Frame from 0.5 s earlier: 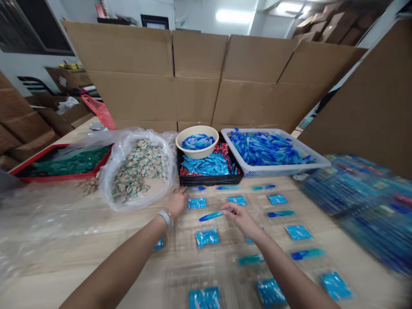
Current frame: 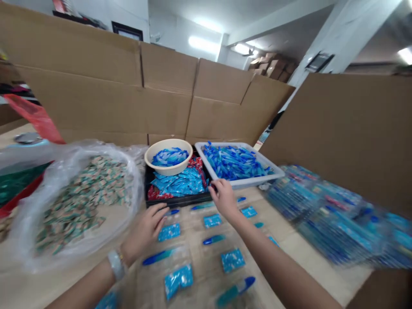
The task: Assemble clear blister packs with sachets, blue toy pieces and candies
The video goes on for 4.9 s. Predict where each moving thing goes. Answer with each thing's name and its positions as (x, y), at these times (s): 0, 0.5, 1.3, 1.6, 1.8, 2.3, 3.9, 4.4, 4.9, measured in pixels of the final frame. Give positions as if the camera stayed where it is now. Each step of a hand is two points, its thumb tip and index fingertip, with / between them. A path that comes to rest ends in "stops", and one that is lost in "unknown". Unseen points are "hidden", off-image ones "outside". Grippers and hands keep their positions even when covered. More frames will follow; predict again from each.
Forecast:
bunch of blue toy pens: hidden hidden (207, 167) (186, 242) (217, 257) (115, 304) outside (212, 220) hidden
blue and teal toy pen: hidden hidden hidden hidden hidden hidden hidden (107, 286) (96, 274)
left hand: (165, 219)/(171, 211) (191, 212)/(197, 203) (192, 207)/(190, 196) (164, 292)/(174, 267) outside outside unknown
right hand: (208, 189)/(207, 185) (212, 172)/(217, 166) (201, 174)/(204, 170) (184, 246)/(185, 253) (203, 267)/(202, 266) outside/(113, 307) outside (224, 233)/(217, 228) (211, 169)/(213, 168)

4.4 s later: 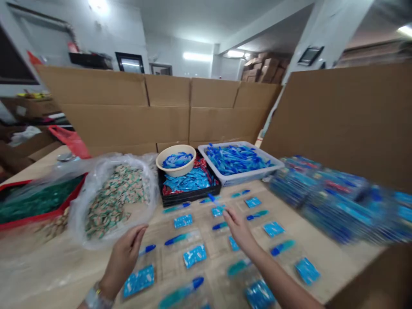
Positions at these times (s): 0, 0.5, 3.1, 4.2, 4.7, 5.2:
left hand: (145, 230)/(147, 228) (118, 200)/(121, 203) (184, 181)/(186, 179) (174, 187)/(174, 180) (91, 221)/(95, 227) (107, 225)/(111, 224)
right hand: (225, 210)/(221, 210) (214, 166)/(217, 166) unknown

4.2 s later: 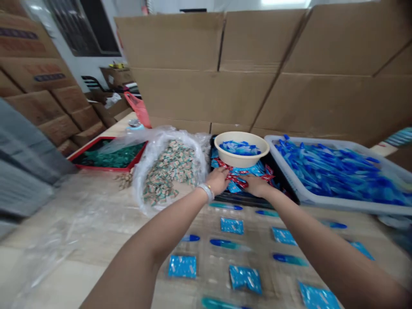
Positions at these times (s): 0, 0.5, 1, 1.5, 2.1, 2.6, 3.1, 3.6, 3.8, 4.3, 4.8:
left hand: (228, 181)/(229, 172) (146, 189)/(148, 195) (157, 195)/(160, 195) (156, 197)/(158, 197) (161, 197)/(162, 199) (159, 201)/(159, 201) (159, 206)/(161, 203) (159, 206)/(161, 204) (161, 206)/(163, 204) (159, 207)/(161, 206) (165, 202)/(169, 200)
right hand: (245, 188)/(239, 176) (185, 189)/(182, 189) (168, 197)/(169, 195) (165, 200)/(165, 198) (174, 193)/(174, 194) (172, 201)/(171, 198) (175, 198)/(170, 199) (172, 205)/(167, 207) (172, 206)/(167, 208) (176, 205)/(172, 207) (179, 196)/(177, 198)

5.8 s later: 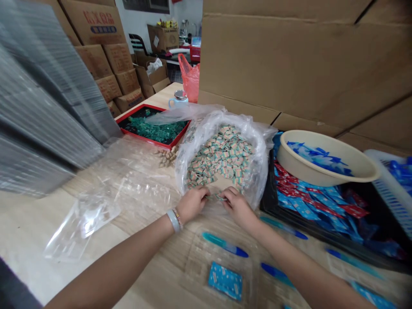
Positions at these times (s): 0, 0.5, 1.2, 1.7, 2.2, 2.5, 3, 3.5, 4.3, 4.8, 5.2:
small stack of beige-green candies: hidden hidden hidden hidden hidden hidden hidden hidden (209, 186) (209, 193) (201, 209)
small stack of beige-green candies: hidden hidden hidden hidden hidden hidden hidden (230, 198) (227, 185) (221, 178) (226, 184)
left hand: (207, 198)/(211, 198) (212, 194)/(217, 193) (211, 198)/(218, 196) (218, 200)/(217, 199) (214, 207)/(224, 193) (218, 205)/(224, 199) (211, 184)/(212, 184) (217, 194)/(218, 195) (211, 192)/(213, 192) (208, 198)/(211, 200) (207, 218)/(211, 215)
right hand: (226, 201)/(219, 200) (225, 197)/(225, 193) (226, 196)/(215, 193) (228, 198)/(215, 191) (230, 200)/(224, 199) (232, 202)/(223, 202) (229, 198)/(223, 200) (231, 202)/(226, 199) (226, 189)/(219, 189) (222, 185)/(219, 184) (226, 189)/(223, 189)

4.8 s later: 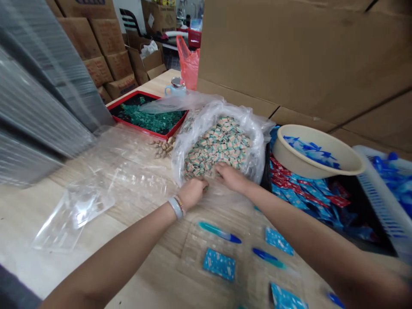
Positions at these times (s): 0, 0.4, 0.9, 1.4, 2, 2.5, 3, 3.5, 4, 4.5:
small stack of beige-green candies: (205, 185) (197, 200) (197, 250) (196, 248) (199, 252) (198, 250) (196, 254) (194, 249) stops
small stack of beige-green candies: (218, 170) (222, 176) (295, 236) (258, 226) (258, 230) stops
left hand: (205, 190)/(207, 192) (204, 208)/(207, 206) (199, 269)/(203, 270) (197, 266)/(201, 269) (194, 261)/(205, 256) (192, 257)/(202, 242) (188, 265)/(201, 253) (195, 175)/(195, 175) (193, 170)/(197, 166) (202, 164)/(204, 163)
right hand: (218, 177)/(215, 177) (222, 181)/(220, 181) (294, 251)/(286, 240) (262, 237)/(257, 234) (264, 238)/(255, 231) (200, 265)/(200, 264) (200, 254)/(197, 254) (216, 184)/(213, 187) (212, 169)/(207, 168) (209, 160)/(204, 154)

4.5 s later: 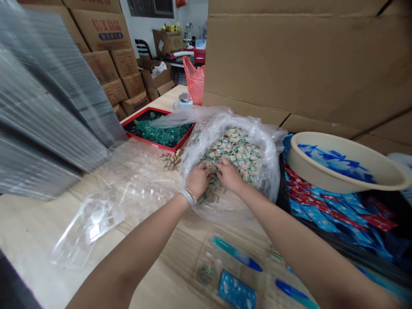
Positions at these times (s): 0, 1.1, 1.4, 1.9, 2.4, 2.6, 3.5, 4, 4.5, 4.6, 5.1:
left hand: (211, 176)/(213, 175) (214, 179)/(216, 179) (219, 179)/(218, 179) (229, 206)/(232, 205) (230, 210)/(234, 207) (232, 212)/(234, 208) (226, 206)/(226, 205) (215, 207)/(221, 207) (213, 209)/(219, 204) (213, 209)/(219, 205) (219, 209)/(221, 210)
right hand: (218, 172)/(212, 165) (238, 192)/(233, 189) (240, 198)/(235, 197) (236, 199)/(229, 196) (237, 206)/(236, 205) (237, 209)/(236, 208) (236, 203)/(230, 201) (226, 197)/(229, 193) (228, 201)/(225, 198) (230, 203)/(224, 202) (240, 209)/(234, 207)

